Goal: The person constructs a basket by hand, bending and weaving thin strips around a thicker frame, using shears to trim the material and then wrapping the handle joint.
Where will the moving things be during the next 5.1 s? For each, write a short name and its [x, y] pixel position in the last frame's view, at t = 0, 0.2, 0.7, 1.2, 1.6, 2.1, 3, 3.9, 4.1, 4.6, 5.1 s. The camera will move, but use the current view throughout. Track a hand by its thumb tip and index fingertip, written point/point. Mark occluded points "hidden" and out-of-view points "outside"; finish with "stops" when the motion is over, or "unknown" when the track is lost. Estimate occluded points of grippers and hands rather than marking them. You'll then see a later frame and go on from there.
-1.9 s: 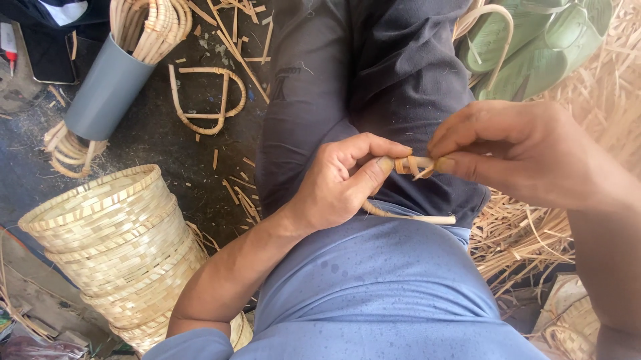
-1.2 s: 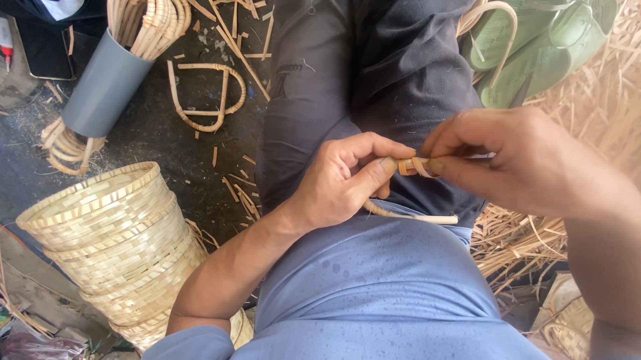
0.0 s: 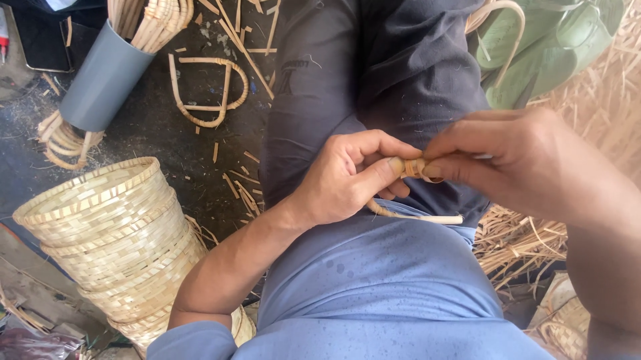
right hand: [437, 174]/[434, 154] [443, 180]/[449, 144] [430, 176]/[431, 136] [439, 186]/[429, 160] [448, 162]/[443, 153] [449, 167]/[452, 154] [434, 185]/[440, 154] [443, 179]/[448, 164] [443, 177]/[443, 161] [427, 179]/[441, 156] [425, 177]/[435, 167]

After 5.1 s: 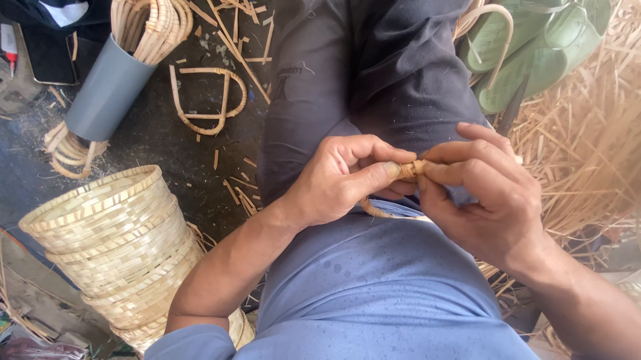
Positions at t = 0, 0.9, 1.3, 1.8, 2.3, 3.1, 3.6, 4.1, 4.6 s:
U-shaped rattan handle wrapped with a thin strip: [407, 171] [412, 176] [408, 172] [404, 172] [400, 170] [398, 172] [398, 170] [404, 159] [431, 147]
left hand: [395, 167]/[414, 159] [399, 173]/[416, 165] [396, 168]/[412, 162] [393, 170]/[404, 168] [403, 177]/[404, 165] [397, 177]/[403, 161] [390, 173]/[395, 163] [401, 174]/[392, 165] [420, 174]/[432, 153]
right hand: [420, 178]/[429, 168] [425, 179]/[429, 161] [415, 181]/[422, 159] [416, 182]/[415, 160] [419, 176]/[418, 162] [413, 177]/[417, 168] [413, 174]/[413, 169] [426, 189]/[428, 168] [441, 160]/[432, 145]

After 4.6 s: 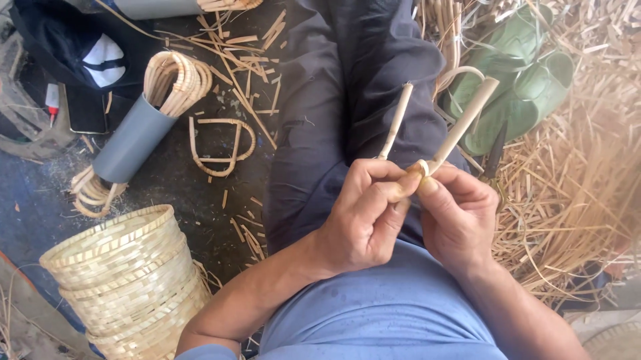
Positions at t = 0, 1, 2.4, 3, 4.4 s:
U-shaped rattan handle wrapped with a thin strip: [417, 174] [405, 198] [411, 223] [419, 216] [407, 197]
left hand: [407, 197]/[414, 178] [388, 216]/[401, 201] [370, 227]/[389, 215] [388, 244]/[385, 228] [400, 202]/[395, 178]
right hand: [428, 186]/[420, 174] [405, 219]/[409, 210] [421, 235]/[434, 230] [402, 248]/[424, 240] [430, 202]/[410, 195]

